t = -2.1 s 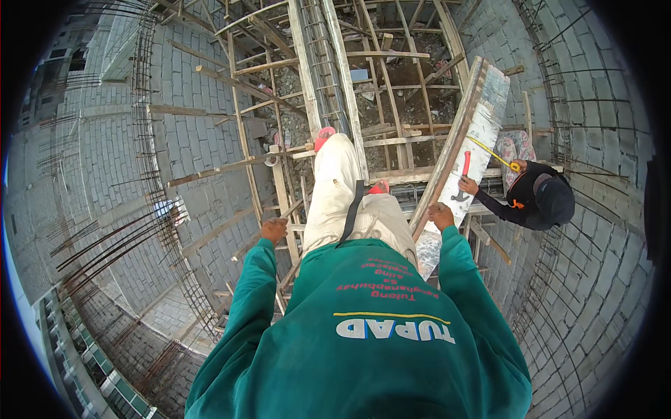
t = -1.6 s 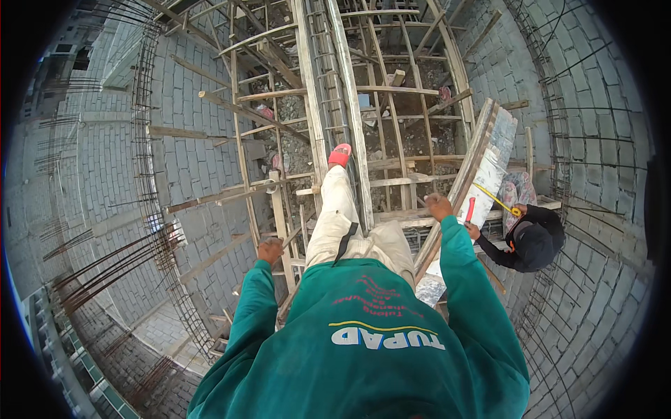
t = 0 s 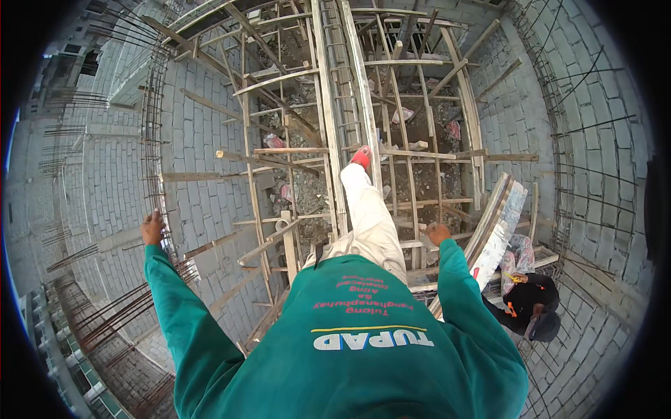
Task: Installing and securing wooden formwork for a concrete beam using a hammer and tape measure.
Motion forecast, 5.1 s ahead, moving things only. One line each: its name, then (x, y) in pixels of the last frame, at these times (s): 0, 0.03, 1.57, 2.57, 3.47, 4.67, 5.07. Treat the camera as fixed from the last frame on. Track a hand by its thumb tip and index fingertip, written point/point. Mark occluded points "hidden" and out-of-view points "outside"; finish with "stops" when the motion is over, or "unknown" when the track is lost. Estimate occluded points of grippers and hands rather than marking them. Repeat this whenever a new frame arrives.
left hand: (160, 207)/(162, 212) (157, 209)/(160, 214) (262, 93)/(261, 95) outside outside unknown
right hand: (424, 226)/(429, 226) (423, 227)/(428, 227) (395, 1)/(400, 2) outside unknown

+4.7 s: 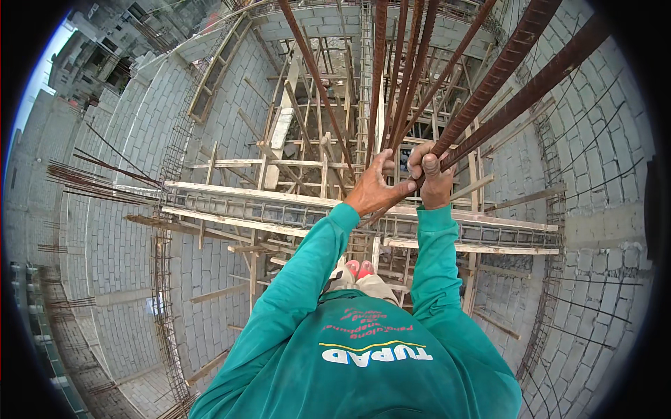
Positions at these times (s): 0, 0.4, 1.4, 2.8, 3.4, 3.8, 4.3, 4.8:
left hand: (415, 192)/(390, 152) (404, 220)/(393, 191) (319, 251)/(318, 248) (235, 344)/(253, 341) (301, 326)/(297, 292) (305, 322)/(304, 292) (292, 322)/(296, 297) (345, 226)/(315, 158)
right hand: (427, 158)/(415, 161) (429, 159)/(416, 165) (447, 150)/(423, 162) (435, 155)/(414, 167) (436, 153)/(418, 165) (431, 155)/(413, 166) (414, 158)/(404, 170) (399, 156)/(393, 159)

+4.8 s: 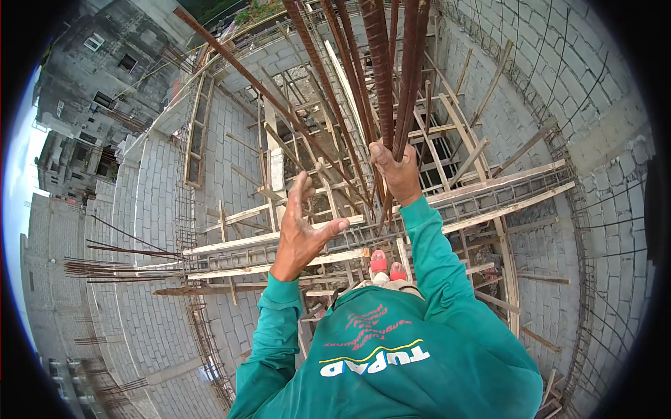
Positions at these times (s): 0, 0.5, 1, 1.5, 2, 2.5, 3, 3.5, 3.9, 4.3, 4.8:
left hand: (348, 225)/(303, 177) (422, 88)/(414, 78) (395, 76)/(398, 87) (403, 74)/(396, 86) (407, 79)/(393, 83) (399, 73)/(395, 83) (388, 80)/(386, 92) (391, 68)/(389, 77) (398, 58)/(397, 71) (421, 76)/(391, 68) (448, 84)/(421, 76)
right hand: (371, 146)/(370, 152) (354, 145)/(366, 150) (351, 154)/(368, 150) (362, 149)/(376, 144) (362, 154)/(374, 148) (356, 150)/(369, 148) (355, 164)/(370, 157) (359, 147)/(375, 146) (361, 134)/(376, 132) (362, 154)/(370, 146) (416, 189)/(403, 164)

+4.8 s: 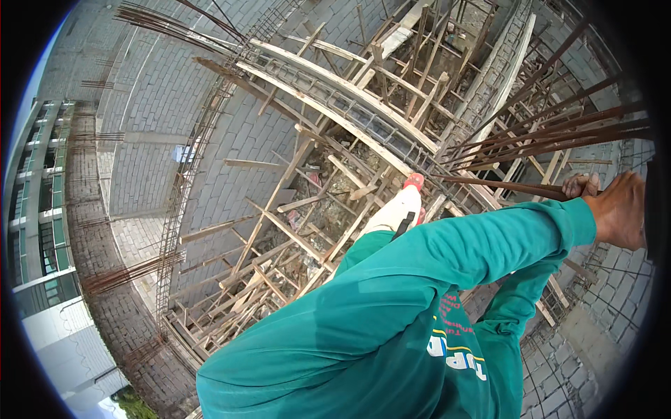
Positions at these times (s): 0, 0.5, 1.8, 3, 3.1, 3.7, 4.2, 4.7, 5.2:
left hand: (643, 230)/(640, 197) (600, 167)/(575, 85) (575, 123)/(560, 122) (577, 108)/(562, 112) (576, 111)/(562, 113) (557, 106)/(547, 101) (545, 119)/(545, 114) (546, 92)/(541, 87) (547, 97)/(549, 94)
right hand: (587, 251)/(595, 224) (605, 195)/(598, 185) (605, 195)/(585, 189) (605, 199)/(585, 192) (602, 201)/(583, 194) (601, 221)/(586, 206) (592, 235)/(580, 217) (587, 236)/(574, 224) (591, 238)/(578, 226)

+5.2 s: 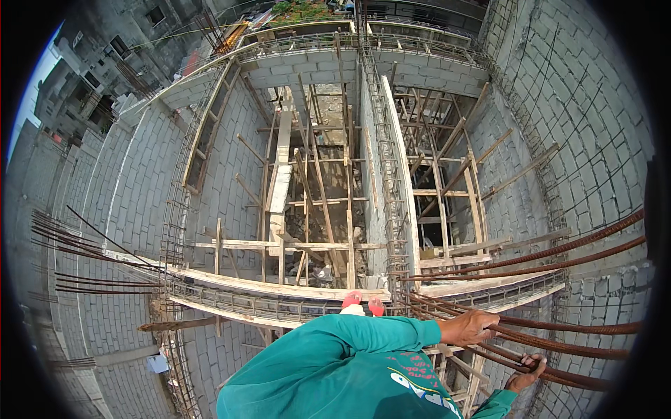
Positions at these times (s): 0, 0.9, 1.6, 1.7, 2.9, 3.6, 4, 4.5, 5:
left hand: (488, 333)/(490, 326) (494, 333)/(492, 327) (481, 338)/(479, 332) (480, 338)/(479, 332) (476, 340)/(479, 334) (480, 338)/(482, 334) (482, 339)/(482, 336) outside outside/(452, 405)
right hand: (546, 359)/(535, 358) (555, 331)/(550, 327) (559, 336)/(552, 338) (558, 338)/(551, 339) (554, 352)/(543, 359) (547, 363)/(539, 365) (544, 358)/(544, 357) (546, 362)/(538, 365) (554, 352)/(544, 362)

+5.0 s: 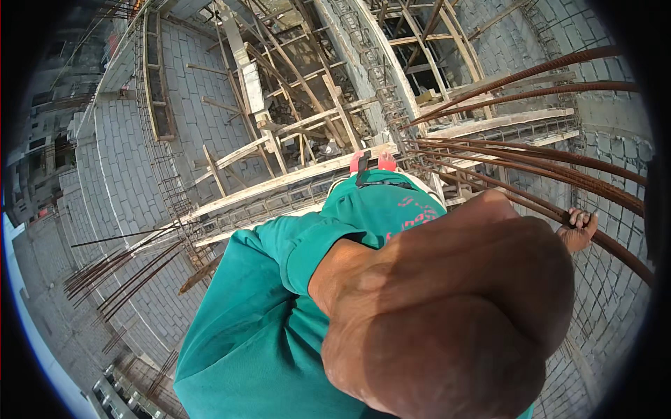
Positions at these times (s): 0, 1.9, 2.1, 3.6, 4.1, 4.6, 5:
right hand: (597, 212)/(586, 223) (590, 200)/(576, 205) (591, 198)/(584, 196) (577, 225)/(581, 239) (577, 199)/(596, 171) (549, 154)/(574, 147) (565, 150)/(566, 143)

